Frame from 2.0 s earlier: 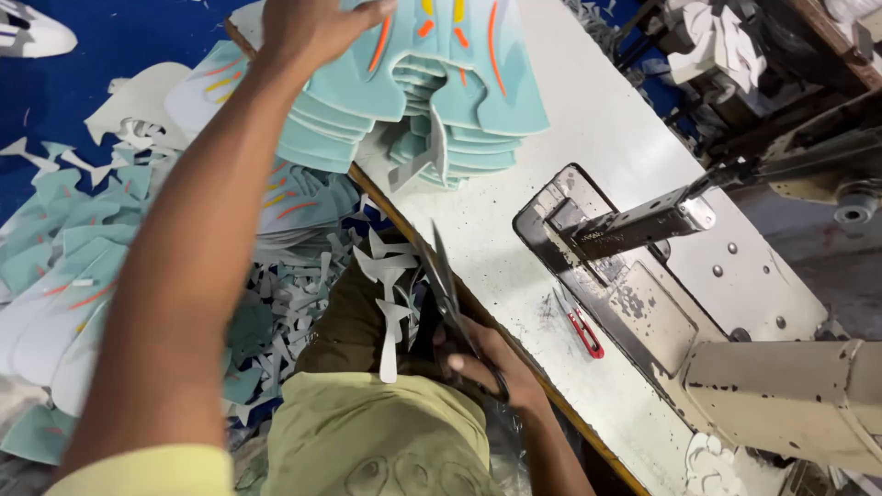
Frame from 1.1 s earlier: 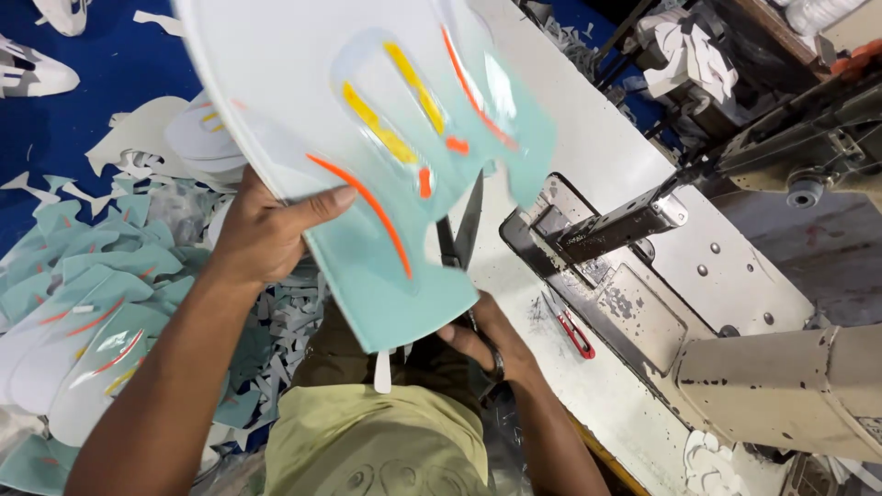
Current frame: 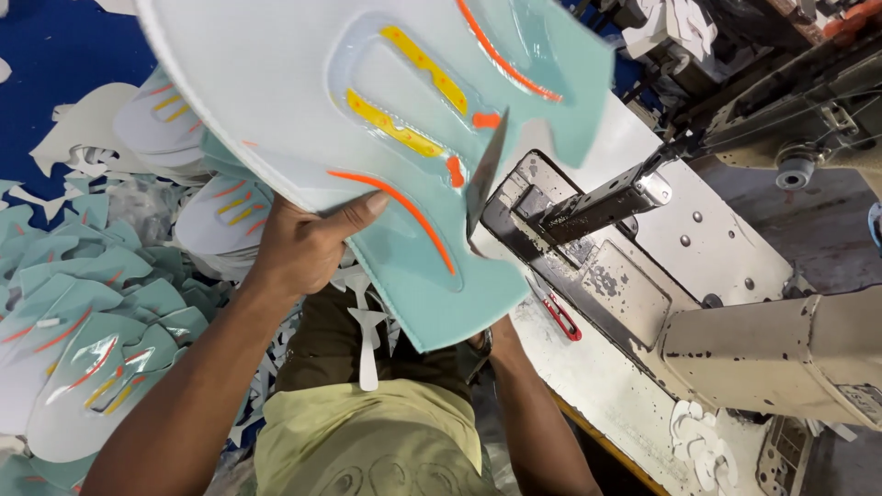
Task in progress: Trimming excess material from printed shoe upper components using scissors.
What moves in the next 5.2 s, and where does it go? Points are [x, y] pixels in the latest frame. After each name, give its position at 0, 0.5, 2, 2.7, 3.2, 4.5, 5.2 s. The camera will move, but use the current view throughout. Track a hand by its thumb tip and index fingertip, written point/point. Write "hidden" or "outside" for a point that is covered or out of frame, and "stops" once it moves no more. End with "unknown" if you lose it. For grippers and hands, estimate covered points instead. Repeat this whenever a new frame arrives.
large black scissors: [482, 186] [474, 199] [450, 270] [459, 265] [460, 256] [459, 199] [452, 180]
teal and white shoe upper: [397, 110] [400, 119] [433, 171] [442, 184] [439, 190] [437, 231] [448, 241]
left hand: [375, 202]/[373, 171] [374, 207]/[377, 177] [378, 182]/[390, 140] [388, 197]/[403, 153] [393, 208]/[405, 170] [408, 220]/[415, 187] [390, 213]/[386, 172]
right hand: [455, 288]/[452, 275] [445, 269]/[446, 238] [439, 340]/[426, 307] [435, 321]/[435, 307] [434, 313]/[433, 296] [440, 294]/[435, 263] [449, 286]/[429, 268]

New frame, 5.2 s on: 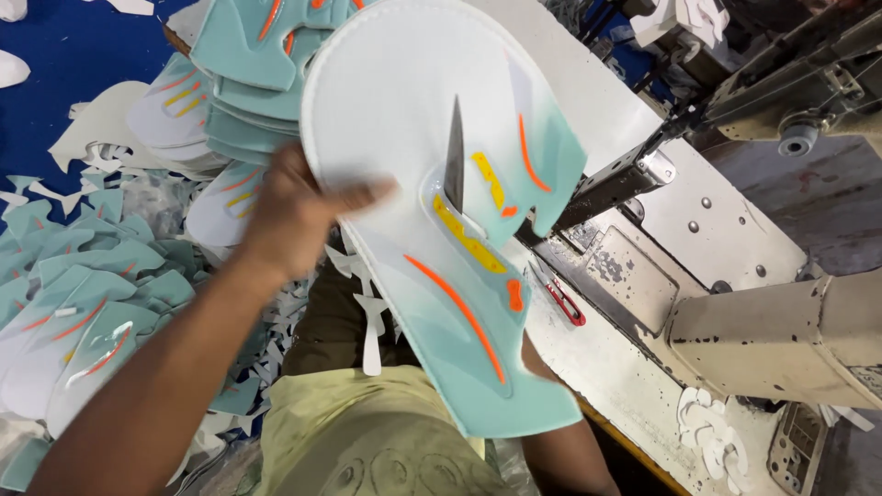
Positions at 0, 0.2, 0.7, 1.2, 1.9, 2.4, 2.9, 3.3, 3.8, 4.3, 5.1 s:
large black scissors: [455, 165] [459, 164] [464, 161] [447, 203] [461, 185] [449, 196] [446, 160] [456, 146] [463, 134] [479, 142] [502, 125]
teal and white shoe upper: [448, 220] [455, 221] [470, 199] [470, 231] [481, 210] [461, 198] [429, 156] [427, 142] [437, 145] [457, 156] [438, 159]
left hand: [390, 192]/[386, 152] [376, 187]/[375, 147] [393, 230]/[378, 191] [360, 228]/[364, 168] [380, 233]/[387, 189] [384, 232]/[386, 180] [393, 198]/[380, 146] [400, 184]/[380, 128] [419, 187]/[394, 121] [424, 196]/[406, 127] [380, 168]/[390, 69]
right hand: [452, 271]/[432, 254] [458, 264]/[433, 253] [457, 264]/[446, 253] [454, 312]/[445, 293] [450, 313]/[463, 271] [448, 324]/[448, 289] [448, 298]/[449, 266] [456, 294]/[457, 265] [473, 288]/[475, 257] [491, 273]/[494, 240] [491, 251]/[495, 217]

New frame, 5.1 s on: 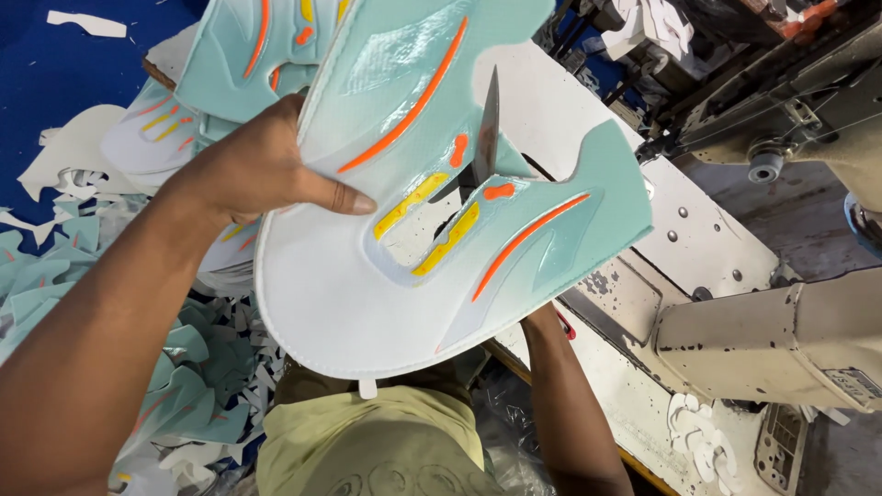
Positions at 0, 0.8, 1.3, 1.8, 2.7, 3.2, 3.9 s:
large black scissors: [482, 152] [462, 174] [433, 195] [445, 228] [415, 228] [451, 227] [464, 200]
teal and white shoe upper: [420, 207] [435, 185] [403, 196] [95, 363] stops
teal and white shoe upper: [269, 48] [269, 48] [269, 48] [269, 48] [353, 76] [395, 121] [400, 132]
left hand: [364, 213]/[370, 115] [371, 182]/[371, 109] [334, 211]/[337, 122] unknown
right hand: [477, 275]/[480, 240] [455, 273]/[470, 242] [429, 279]/[439, 251] [428, 271]/[429, 271] [398, 280]/[395, 263] [418, 322]/[417, 291] [442, 304]/[437, 292]

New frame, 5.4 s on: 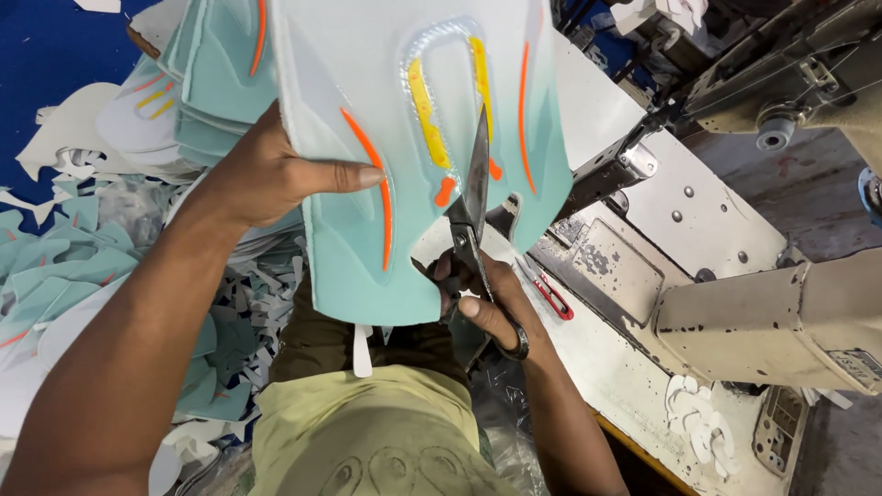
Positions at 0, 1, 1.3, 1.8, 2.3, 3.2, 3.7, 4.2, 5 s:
large black scissors: [469, 231] [459, 247] [455, 251] [459, 251] [461, 248] [465, 223] [463, 189] [465, 179] [479, 145]
teal and white shoe upper: [434, 124] [435, 145] [439, 146] [442, 159] [445, 174] [433, 210] [435, 210] [445, 215] [487, 195]
left hand: [372, 179]/[382, 127] [373, 175]/[389, 121] [376, 178]/[387, 137] [378, 189]/[396, 137] [383, 206]/[397, 152] [405, 192]/[418, 153] [410, 186]/[414, 144] [414, 192]/[416, 146] [423, 217]/[404, 174]
right hand: [464, 306]/[443, 272] [456, 321]/[432, 292] [450, 325]/[427, 292] [435, 309]/[435, 300] [436, 304]/[437, 295] [438, 302]/[427, 265] [430, 296]/[434, 259] [446, 284]/[445, 268] [436, 276]/[438, 242]

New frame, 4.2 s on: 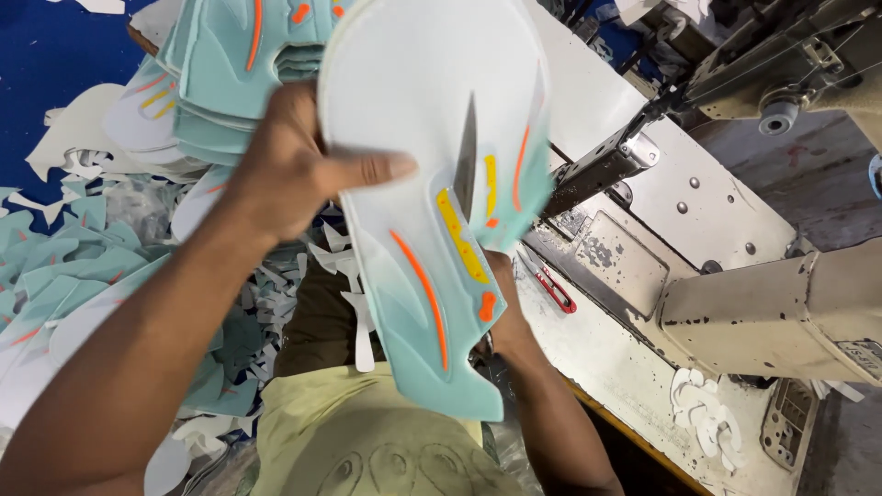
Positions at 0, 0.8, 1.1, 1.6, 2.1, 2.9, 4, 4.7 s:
large black scissors: [466, 172] [479, 137] [449, 183] [477, 167] [431, 194] [461, 166] [465, 159] [466, 177]
teal and white shoe upper: [441, 207] [485, 186] [474, 219] [490, 201] [464, 200] [442, 151] [435, 177] [438, 217]
left hand: [410, 184]/[412, 137] [419, 210]/[400, 165] [364, 199]/[374, 138] [377, 212]/[378, 178] [376, 193]/[375, 146] [397, 183]/[376, 115] [409, 215]/[391, 163] [392, 241]/[387, 173]
right hand: [447, 279]/[446, 263] [436, 270]/[438, 236] [442, 280]/[447, 242] [434, 302]/[441, 267] [434, 312]/[437, 283] [449, 301]/[453, 276] [462, 289]/[466, 262] [472, 293]/[474, 266]

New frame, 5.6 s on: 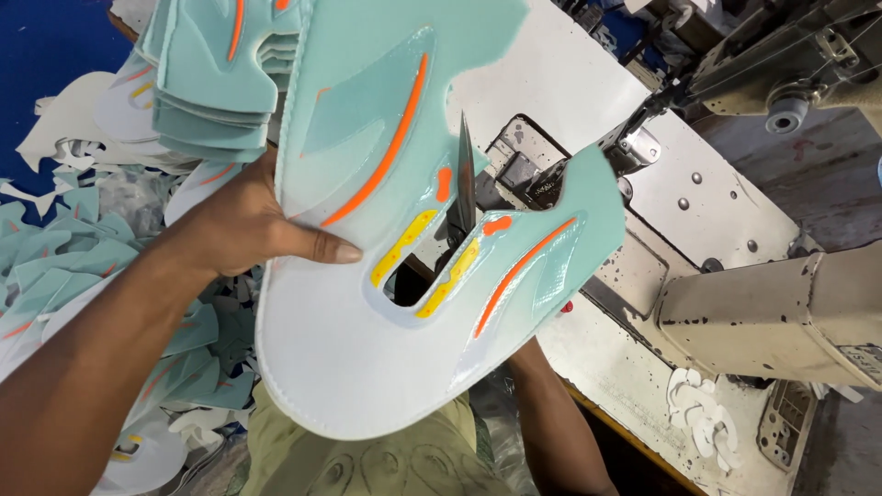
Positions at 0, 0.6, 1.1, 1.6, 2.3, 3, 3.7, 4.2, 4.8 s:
large black scissors: [463, 200] [431, 184] [417, 256] [421, 258] [442, 215] [473, 192] [459, 182] [444, 239] [445, 255]
teal and white shoe upper: [420, 248] [372, 248] [8, 372] stops
teal and white shoe upper: [232, 41] [232, 41] [232, 41] outside [354, 90] [385, 95] [368, 105] [384, 128] [415, 163]
left hand: [350, 259]/[358, 161] [296, 265]/[311, 171] [147, 88]/[121, 66] [282, 22]/outside [335, 181]/[329, 131] [371, 203]/[362, 164] [356, 210]/[356, 178] [339, 192]/[341, 135] [368, 178]/[367, 151]
right hand: [478, 293]/[477, 261] [455, 295]/[457, 264] [405, 300]/[412, 291] [402, 313]/[408, 286] [414, 320]/[412, 278] [455, 282]/[441, 276] [424, 259]/[426, 234] [427, 299]/[432, 289] [426, 328]/[421, 295]

